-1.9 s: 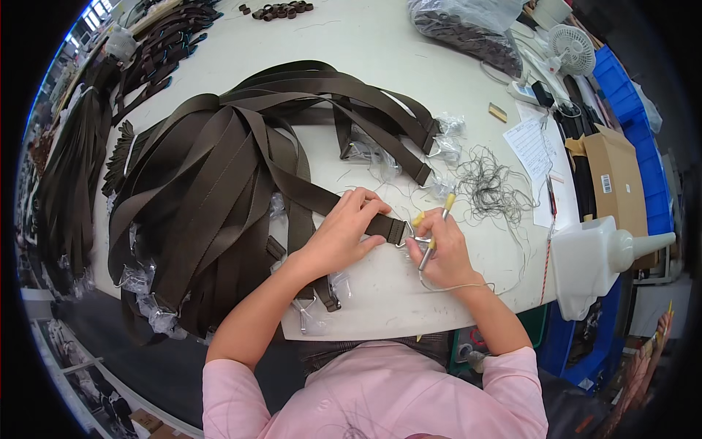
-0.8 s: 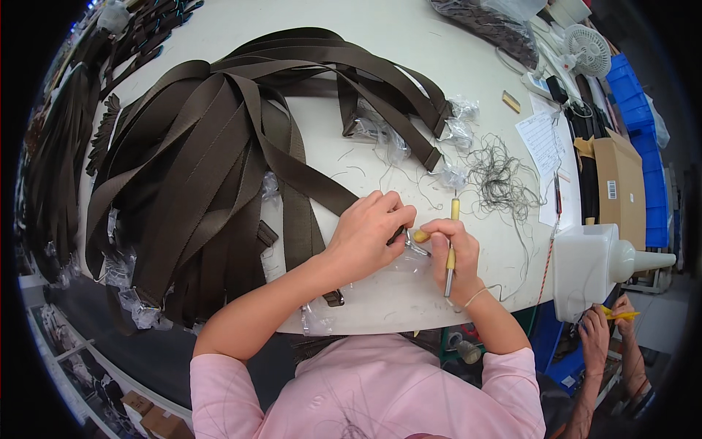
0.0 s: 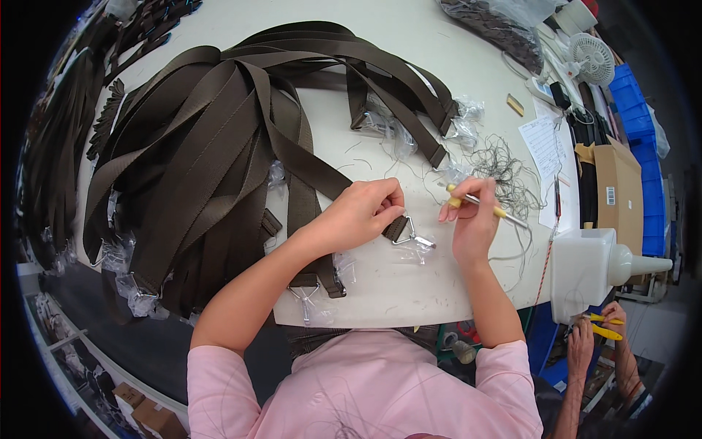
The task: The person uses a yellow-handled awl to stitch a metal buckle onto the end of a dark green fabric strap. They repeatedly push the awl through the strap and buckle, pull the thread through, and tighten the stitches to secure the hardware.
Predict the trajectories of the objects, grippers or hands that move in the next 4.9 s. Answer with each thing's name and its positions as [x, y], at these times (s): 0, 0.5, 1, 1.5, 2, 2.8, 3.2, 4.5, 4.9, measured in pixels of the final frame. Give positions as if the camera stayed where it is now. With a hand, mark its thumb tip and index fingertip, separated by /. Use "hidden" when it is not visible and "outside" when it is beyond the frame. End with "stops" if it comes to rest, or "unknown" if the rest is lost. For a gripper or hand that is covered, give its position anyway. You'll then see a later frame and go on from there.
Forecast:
yellow-handled awl: [486, 205] [455, 202] [451, 204] [466, 201] [433, 249] [453, 218] [451, 217] [475, 195] [454, 199]
left hand: [401, 212]/[394, 210] [400, 210]/[392, 209] [400, 209]/[392, 208] [397, 202]/[397, 185] [384, 225]/[395, 196] [386, 222]/[391, 196] [385, 221]/[390, 197] [400, 226]/[397, 207] [391, 210]/[387, 206]
right hand: [493, 181]/[455, 194] [434, 181]/[425, 205] [429, 184]/[421, 208] [456, 178]/[439, 195] [411, 239]/[410, 227] [434, 192]/[418, 221] [431, 192]/[416, 220] [485, 168]/[454, 192] [446, 174]/[427, 201]

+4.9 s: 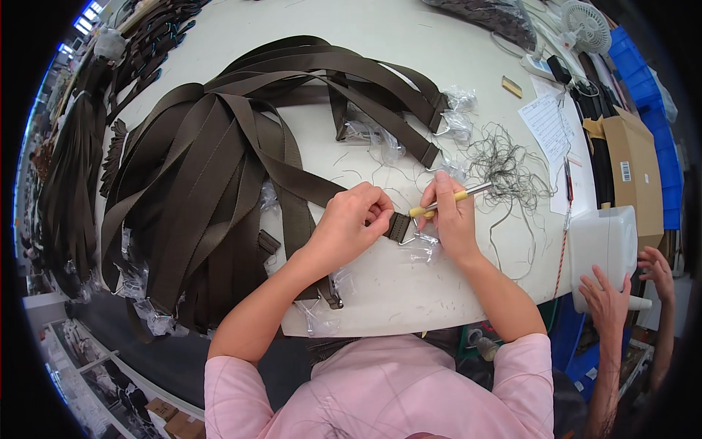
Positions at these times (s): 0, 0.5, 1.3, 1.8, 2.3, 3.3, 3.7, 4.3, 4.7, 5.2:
yellow-handled awl: [452, 199] [450, 197] [456, 234] [469, 222] [480, 217] [522, 216] [501, 209] [415, 225] [502, 170] [420, 208]
dark green strap with metal buckle: [320, 191] [324, 192] [309, 191] [328, 210] [198, 251] hidden hidden hidden hidden hidden
dark green strap with metal buckle: [398, 130] [398, 130] [398, 130] [398, 130] [398, 130] [398, 130] [381, 96] [307, 199] [311, 224] [326, 217]
left hand: [388, 216]/[385, 212] [391, 212]/[386, 212] [353, 232]/[374, 205] [374, 206]/[371, 201] [184, 310]/[218, 299] [445, 174]/[465, 161] [401, 113]/[417, 95] [349, 219]/[358, 206] [344, 241]/[360, 225] [374, 208]/[371, 187]
right hand: [441, 173]/[425, 203] [440, 172]/[425, 201] [427, 225]/[431, 220] [434, 221]/[454, 216] [441, 215]/[464, 205] [496, 193]/[512, 198] [477, 190]/[494, 193] [401, 225]/[408, 222] [481, 158]/[498, 162] [413, 200]/[413, 202]

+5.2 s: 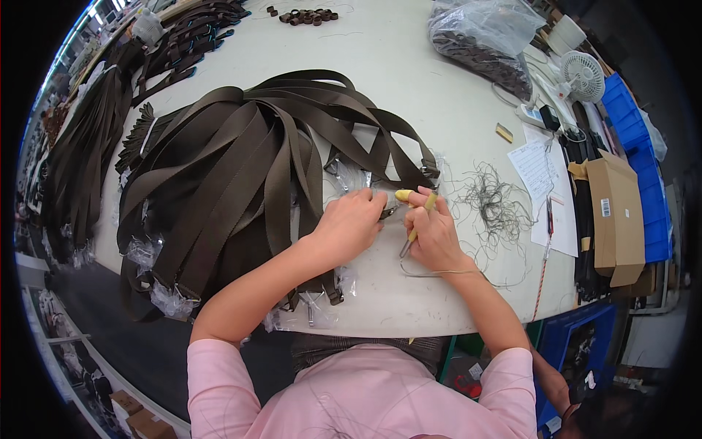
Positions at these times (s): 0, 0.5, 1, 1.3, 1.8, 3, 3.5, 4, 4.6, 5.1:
yellow-handled awl: [417, 226] [423, 205] [415, 213] [413, 214] [472, 227] [429, 215] [457, 208] [430, 212] stops
dark green strap with metal buckle: [335, 227] [331, 214] [337, 217] [334, 217] [334, 213] [337, 214] stops
right hand: [411, 220]/[412, 220] [420, 200]/[419, 200] [414, 211]/[410, 206] [410, 212]/[408, 206] [478, 211]/[443, 206] [411, 193]/[406, 221] [455, 182]/[435, 213] [417, 191]/[410, 216] [411, 190]/[407, 216] [418, 189]/[410, 216]

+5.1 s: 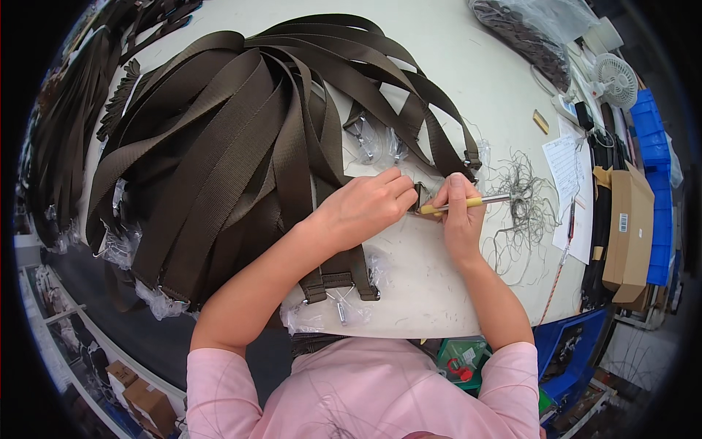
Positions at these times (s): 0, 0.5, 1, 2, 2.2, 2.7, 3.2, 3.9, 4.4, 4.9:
yellow-handled awl: [465, 203] [465, 202] [461, 201] [460, 202] [460, 203] [459, 202] [462, 202] [468, 227] [464, 206] [463, 205]
dark green strap with metal buckle: [353, 187] [352, 189] [353, 185] [354, 186] [355, 186] [354, 186] [355, 186] [351, 199] stops
left hand: [389, 207]/[399, 199] [400, 208]/[403, 195] [398, 200]/[396, 193] [398, 196]/[398, 188] [401, 188]/[399, 180] [399, 185]/[397, 176] [392, 181]/[397, 169] [389, 209]/[394, 204] [394, 218]/[397, 204] [393, 201]/[393, 195]
right hand: [454, 175]/[438, 204] [455, 174]/[439, 203] [444, 176]/[435, 202] [447, 174]/[436, 201] [446, 175]/[435, 203] [444, 175]/[433, 201] [453, 172]/[437, 202] [462, 203]/[434, 218] [458, 177]/[432, 203] [454, 176]/[432, 203]

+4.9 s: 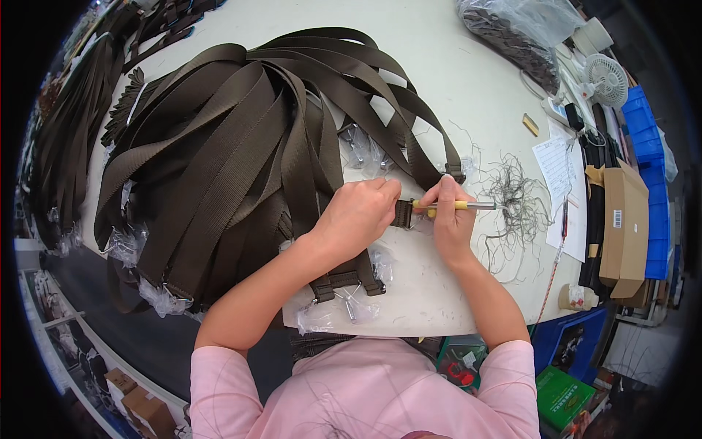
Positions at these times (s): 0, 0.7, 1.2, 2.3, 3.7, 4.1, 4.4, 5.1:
left hand: [388, 204]/[388, 198] [393, 202]/[391, 195] [385, 198]/[401, 177] [389, 192]/[392, 188] stops

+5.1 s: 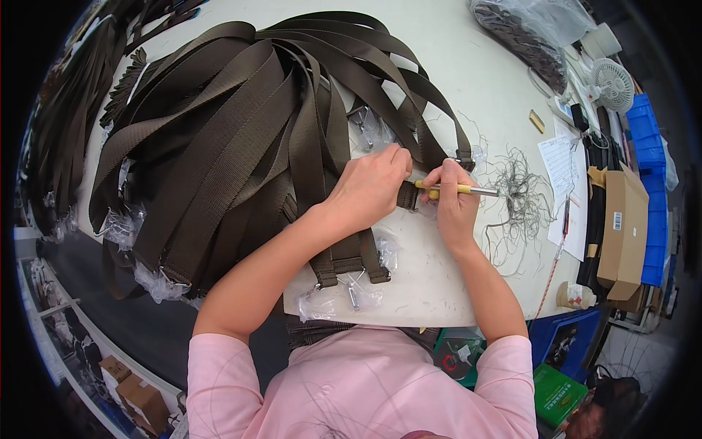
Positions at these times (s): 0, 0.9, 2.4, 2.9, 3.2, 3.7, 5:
yellow-handled awl: [456, 189] [436, 202] [447, 165] [440, 173] [450, 166] [457, 168] [453, 230]
dark green strap with metal buckle: hidden hidden [384, 100] [383, 104] [367, 173] [371, 153] [372, 173]
left hand: [396, 176]/[399, 171] [386, 207]/[380, 180] [398, 122]/[383, 121] [395, 131]/[390, 124] [407, 171]/[404, 167] [426, 139]/[411, 143] [394, 209]/[398, 200]
right hand: [448, 161]/[428, 182] [415, 197]/[424, 194] [438, 157]/[446, 157] [433, 165]/[438, 167] [443, 158]/[447, 160] [446, 163]/[451, 167] [442, 223]/[451, 223]

